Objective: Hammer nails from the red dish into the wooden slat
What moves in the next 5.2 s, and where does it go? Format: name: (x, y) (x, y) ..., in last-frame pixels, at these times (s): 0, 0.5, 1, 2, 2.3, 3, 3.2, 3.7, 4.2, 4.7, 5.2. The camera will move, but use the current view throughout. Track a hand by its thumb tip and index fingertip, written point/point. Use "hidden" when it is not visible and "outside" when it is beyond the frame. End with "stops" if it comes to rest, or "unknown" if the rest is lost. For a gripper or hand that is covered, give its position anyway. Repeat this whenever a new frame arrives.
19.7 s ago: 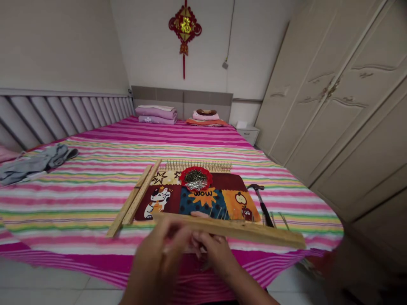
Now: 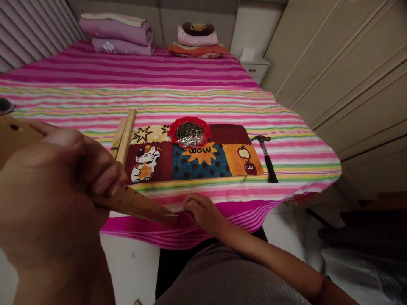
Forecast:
wooden slat with rows of nail holes: hidden hidden hidden (130, 183) (115, 181) (117, 186) (98, 189) (133, 184) (128, 175) (122, 167) (122, 167)
right hand: (189, 202)/(189, 212) (176, 206)/(179, 217) (183, 207)/(186, 216) (165, 216)/(172, 227) (192, 204)/(200, 219) (175, 211)/(179, 219) (189, 205)/(190, 210) (201, 203)/(199, 207) (218, 213)/(214, 216) (219, 218)/(209, 201) (201, 218)/(194, 208)

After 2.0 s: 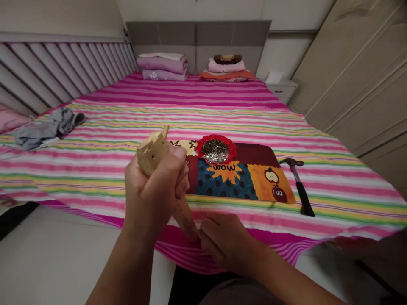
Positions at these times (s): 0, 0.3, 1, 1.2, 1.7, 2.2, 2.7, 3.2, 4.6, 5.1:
wooden slat with rows of nail holes: (173, 193) (161, 189) (162, 194) (147, 194) (165, 192) (161, 183) (157, 176) stops
bunch of silver nails: hidden (226, 235) (226, 235) (226, 235) (226, 235) (226, 235) (226, 235) (222, 237) (233, 223) (229, 151)
left hand: (187, 150)/(172, 171) (173, 147)/(161, 157) (175, 151)/(160, 156) (151, 148)/(135, 158) (178, 190)/(174, 191) unknown
right hand: (200, 232)/(205, 244) (226, 224)/(233, 242) (206, 228)/(211, 237) (218, 224)/(219, 230) (229, 224)/(226, 228) (246, 239)/(241, 242) (244, 245)/(233, 223) (224, 241)/(217, 227) (230, 221)/(230, 217) (224, 146)/(227, 148)

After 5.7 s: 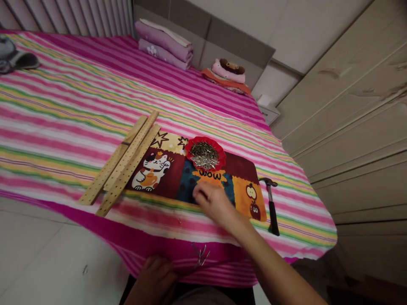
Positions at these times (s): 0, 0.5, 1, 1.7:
left hand: (176, 277)/(177, 282) (175, 289)/(177, 292) (177, 293)/(178, 295) (180, 295)/(180, 297)
right hand: (195, 193)/(192, 196) (198, 226)/(193, 223) (186, 226)/(179, 224) (205, 270)/(197, 256)

